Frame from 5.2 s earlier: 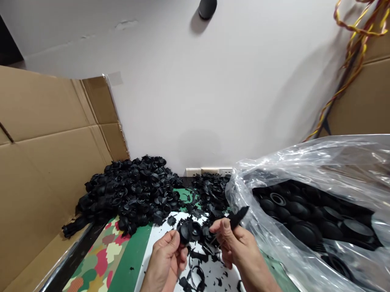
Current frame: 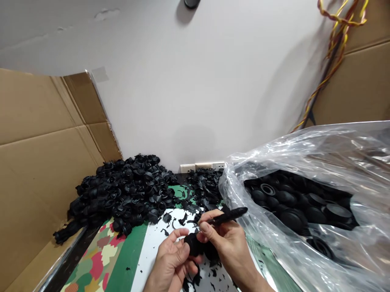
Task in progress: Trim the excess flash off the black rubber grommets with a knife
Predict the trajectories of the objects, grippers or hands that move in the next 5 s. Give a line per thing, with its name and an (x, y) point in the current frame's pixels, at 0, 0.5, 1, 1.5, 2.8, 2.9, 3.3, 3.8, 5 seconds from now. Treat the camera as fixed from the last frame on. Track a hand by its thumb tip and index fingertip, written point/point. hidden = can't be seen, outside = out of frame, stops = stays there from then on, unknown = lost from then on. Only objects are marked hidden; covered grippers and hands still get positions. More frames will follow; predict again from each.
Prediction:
black-handled trimming tool: (227, 216) (232, 215) (225, 219) (227, 215) (195, 281) (193, 282) (219, 205) (198, 262) (206, 232)
black ribbed rubber grommet: (193, 244) (187, 240) (191, 245) (186, 245) (186, 253) (185, 253) (184, 248) (185, 247) (187, 240)
left hand: (191, 240)/(189, 233) (187, 236)/(188, 229) (189, 238)/(191, 233) (188, 243)/(185, 235) (188, 241)/(188, 240) (189, 241)/(188, 242) (183, 236)/(186, 235) (186, 237)/(186, 233) (184, 231)/(189, 226)
right hand: (201, 220)/(203, 222) (205, 221)/(205, 222) (197, 227)/(199, 229) (207, 217)/(208, 225) (207, 260)/(194, 256) (203, 260)/(192, 255) (212, 204)/(214, 214) (195, 240)/(188, 247) (189, 234)/(195, 251)

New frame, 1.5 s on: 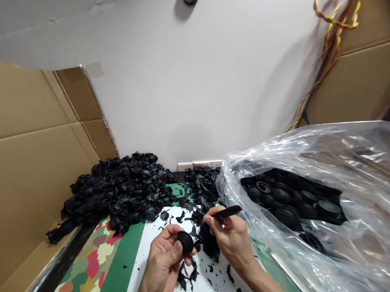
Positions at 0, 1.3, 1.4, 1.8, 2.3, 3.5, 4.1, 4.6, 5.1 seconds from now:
black-handled trimming tool: (225, 213) (194, 278) (192, 279) (218, 202) (197, 259) (205, 229) (226, 211) (222, 217) (217, 217)
black ribbed rubber grommet: (185, 243) (185, 250) (184, 250) (183, 245) (184, 244) (186, 238) (183, 234) (185, 235) (186, 237)
left hand: (187, 241)/(184, 233) (187, 239)/(186, 238) (188, 239)/(186, 239) (182, 234)/(185, 233) (185, 234)/(185, 231) (183, 228)/(188, 224) (183, 231)/(183, 223) (186, 235)/(183, 224) (189, 238)/(184, 226)
right hand: (206, 215)/(207, 222) (205, 257)/(193, 253) (202, 257)/(191, 252) (210, 202)/(213, 212) (194, 237)/(187, 245) (188, 232)/(194, 248) (214, 205)/(204, 219) (199, 221)/(198, 223) (195, 224)/(195, 232)

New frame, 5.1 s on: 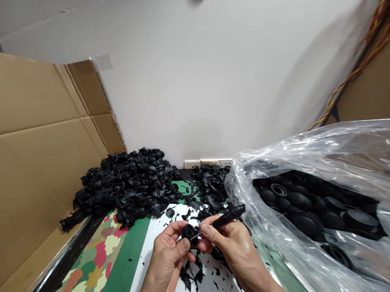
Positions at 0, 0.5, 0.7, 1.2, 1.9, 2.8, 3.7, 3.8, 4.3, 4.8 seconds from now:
black-handled trimming tool: (224, 218) (235, 208) (238, 206) (231, 206) (230, 208) (229, 208) (211, 215) (204, 220) (208, 216) (201, 223)
black ribbed rubber grommet: (190, 236) (184, 231) (182, 229) (183, 230) (185, 229) (184, 229) (186, 233) (185, 233) (186, 233) (188, 236)
left hand: (193, 237)/(188, 224) (183, 228)/(185, 219) (180, 226)/(182, 214) (181, 231)/(181, 214) (184, 232)/(184, 217) (183, 230)/(184, 218) (190, 234)/(184, 220) (188, 232)/(184, 219) (184, 228)/(186, 216) (194, 240)/(187, 222)
right hand: (200, 223)/(199, 231) (222, 205)/(221, 210) (215, 206)/(216, 212) (215, 204)/(215, 220) (213, 205)/(214, 220) (211, 207)/(213, 223) (199, 222)/(200, 233) (194, 227)/(196, 238) (197, 224)/(199, 235) (192, 237)/(192, 243)

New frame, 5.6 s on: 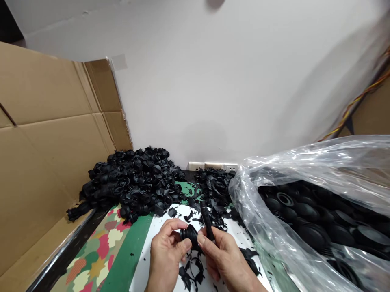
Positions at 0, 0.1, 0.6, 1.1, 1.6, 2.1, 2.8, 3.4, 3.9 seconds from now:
black-handled trimming tool: (207, 222) (207, 223) (208, 224) (212, 219) (212, 220) (234, 221) (232, 226) (240, 234) (235, 220)
black ribbed rubber grommet: (190, 237) (190, 237) (194, 241) (191, 238) (182, 240) (185, 241) (187, 243) (189, 246) (187, 241)
left hand: (193, 238)/(187, 227) (192, 240)/(188, 228) (198, 248)/(196, 234) (194, 238)/(193, 232) (190, 235)/(191, 239) (190, 235)/(192, 240) (194, 240)/(195, 244) (199, 242)/(198, 247) (198, 239)/(196, 240)
right hand: (196, 231)/(196, 241) (196, 231)/(198, 241) (198, 230)/(200, 244) (201, 226)/(205, 245) (202, 223)/(203, 235) (213, 223)/(207, 225) (206, 230)/(205, 230) (219, 225)/(215, 228) (210, 223)/(209, 226)

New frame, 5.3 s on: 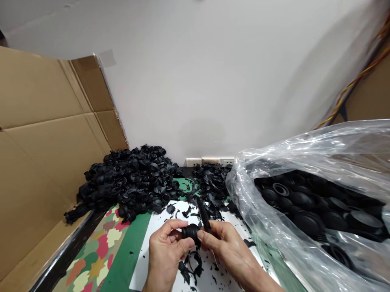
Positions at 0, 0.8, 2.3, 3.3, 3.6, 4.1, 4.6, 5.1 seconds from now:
black-handled trimming tool: (204, 218) (226, 226) (217, 217) (212, 220) (214, 218) stops
black ribbed rubber grommet: (191, 234) (185, 240) (184, 230) stops
left hand: (194, 240)/(188, 226) (192, 242)/(191, 236) (180, 220)/(184, 222) (196, 238)/(191, 222) (191, 235)/(186, 221) (190, 233)/(185, 224) (189, 232)/(185, 224) (188, 235)/(185, 222)
right hand: (198, 232)/(204, 248) (200, 231)/(197, 228) (201, 227)/(198, 227) (192, 230)/(195, 240) (194, 228)/(198, 241) (194, 227)/(199, 241) (194, 227)/(199, 238) (193, 226)/(198, 237)

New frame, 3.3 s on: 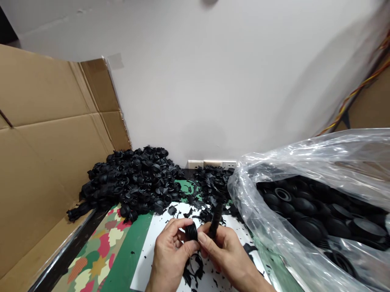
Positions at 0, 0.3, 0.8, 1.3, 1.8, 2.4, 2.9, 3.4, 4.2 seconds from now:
left hand: (199, 239)/(193, 223) (193, 236)/(189, 222) (193, 234)/(188, 225) (191, 233)/(188, 224) (190, 236)/(187, 223) (191, 240)/(187, 223) (192, 238)/(189, 223) (193, 230)/(192, 231) (186, 222)/(187, 238)
right hand: (195, 231)/(198, 241) (197, 229)/(201, 242) (197, 228)/(201, 242) (197, 228)/(201, 239) (196, 227)/(201, 239) (196, 226)/(200, 238) (197, 226)/(201, 239) (198, 223)/(203, 240) (193, 232)/(200, 244)

